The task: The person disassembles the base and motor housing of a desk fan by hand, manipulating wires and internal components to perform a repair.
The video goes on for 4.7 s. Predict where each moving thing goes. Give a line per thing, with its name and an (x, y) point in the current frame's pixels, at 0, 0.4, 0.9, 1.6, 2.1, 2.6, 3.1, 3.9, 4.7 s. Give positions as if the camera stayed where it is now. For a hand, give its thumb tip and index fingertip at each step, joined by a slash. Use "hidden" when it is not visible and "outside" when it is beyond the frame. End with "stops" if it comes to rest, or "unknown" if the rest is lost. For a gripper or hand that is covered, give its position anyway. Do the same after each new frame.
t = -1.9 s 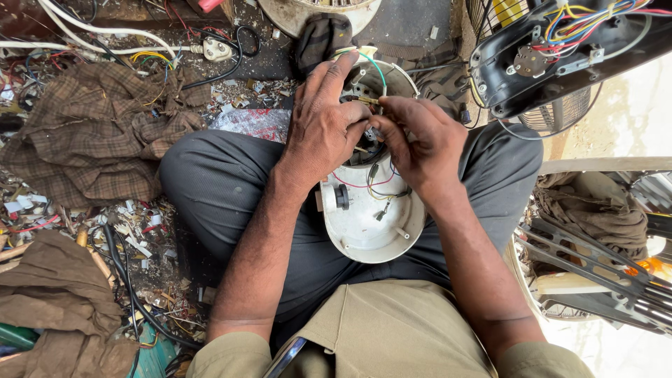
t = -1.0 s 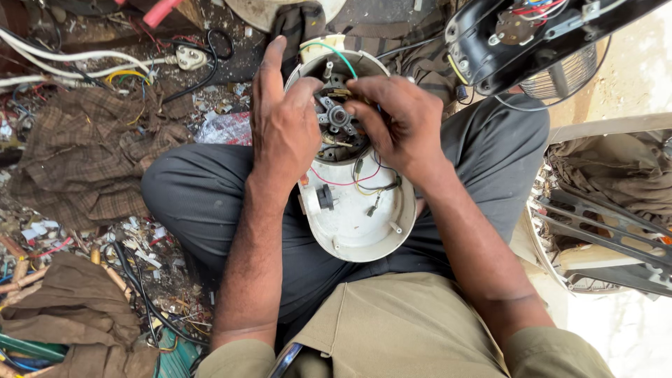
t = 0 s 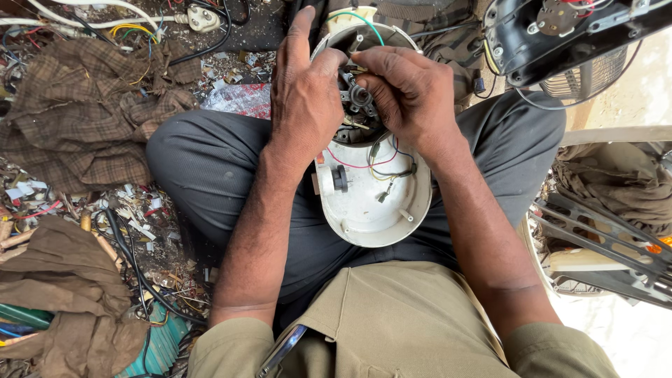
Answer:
small screwdriver: hidden hidden hidden hidden hidden hidden hidden (368, 106) (400, 104)
right hand: (357, 78)/(361, 55) (358, 93)/(358, 73) (352, 103)/(354, 84) (363, 114)/(368, 96) (361, 114)/(366, 93) (360, 115)/(365, 96) (357, 116)/(362, 91) (348, 116)/(364, 91) (393, 107)/(398, 87)

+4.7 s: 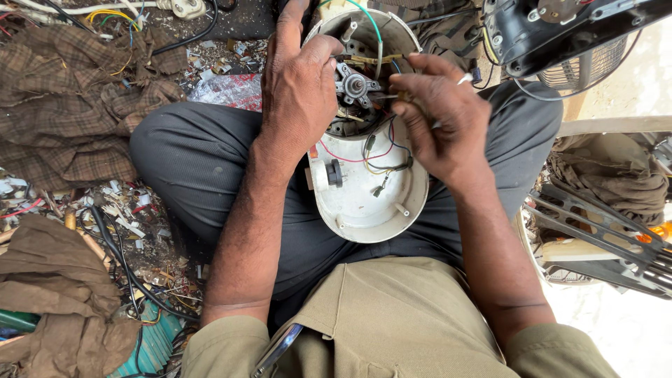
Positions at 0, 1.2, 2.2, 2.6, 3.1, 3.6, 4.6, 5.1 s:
white plastic motor housing with wires: (364, 127) (374, 120) (369, 126) (363, 128) (362, 127) (366, 127) (381, 140) (371, 139)
small screwdriver: (397, 97) (423, 66) (401, 83) (397, 81) (401, 87) (404, 86) hidden hidden
left hand: (333, 61)/(336, 51) (337, 75)/(344, 60) (336, 71)/(342, 57) (331, 72)/(336, 58) (334, 73)/(335, 58) (340, 75)/(337, 58) (377, 104)/(403, 68) (376, 97)/(377, 87)
right hand: (390, 100)/(395, 78) (423, 76)/(432, 52) (404, 90)/(408, 66) (402, 85)/(407, 65) (378, 90)/(403, 69) (380, 86)/(407, 81) (374, 115)/(399, 88) (394, 103)/(397, 78)

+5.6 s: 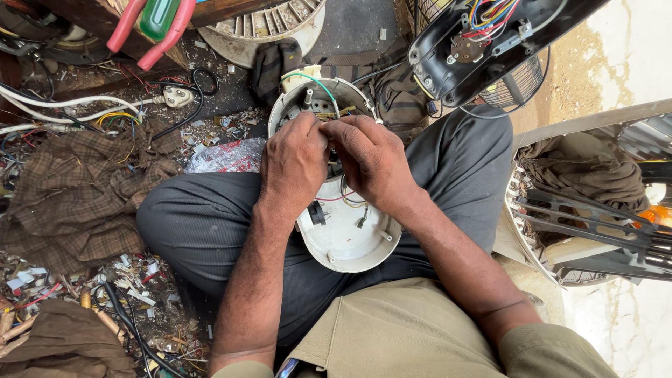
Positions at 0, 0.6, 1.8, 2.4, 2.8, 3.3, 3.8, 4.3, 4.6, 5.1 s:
white plastic motor housing with wires: (336, 176) (337, 176) (335, 175) (335, 173) (335, 173) (334, 175) (336, 179) (342, 181) (341, 186) (332, 194)
right hand: (335, 145)/(325, 124) (335, 146)/(324, 122) (335, 154)/(317, 122) (331, 153)/(318, 120) (326, 151)/(316, 122) (322, 145)/(316, 117) (330, 157)/(325, 124) (333, 156)/(337, 131) (339, 167)/(345, 123) (337, 179)/(327, 148)

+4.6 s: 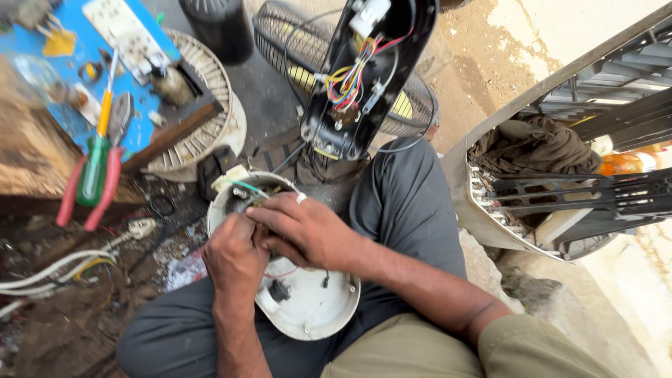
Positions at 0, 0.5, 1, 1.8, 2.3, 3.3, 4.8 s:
small screwdriver: hidden hidden (257, 239) (260, 230) (257, 222) hidden hidden
left hand: (261, 225)/(255, 222) (261, 231)/(260, 221) (255, 232)/(251, 226) (253, 233)/(248, 230) (254, 232)/(243, 219) (249, 225)/(237, 221) (253, 228)/(248, 215)
right hand: (268, 249)/(254, 215) (276, 257)/(251, 238) (263, 242)/(245, 220) (258, 237)/(244, 215) (262, 232)/(251, 215) stops

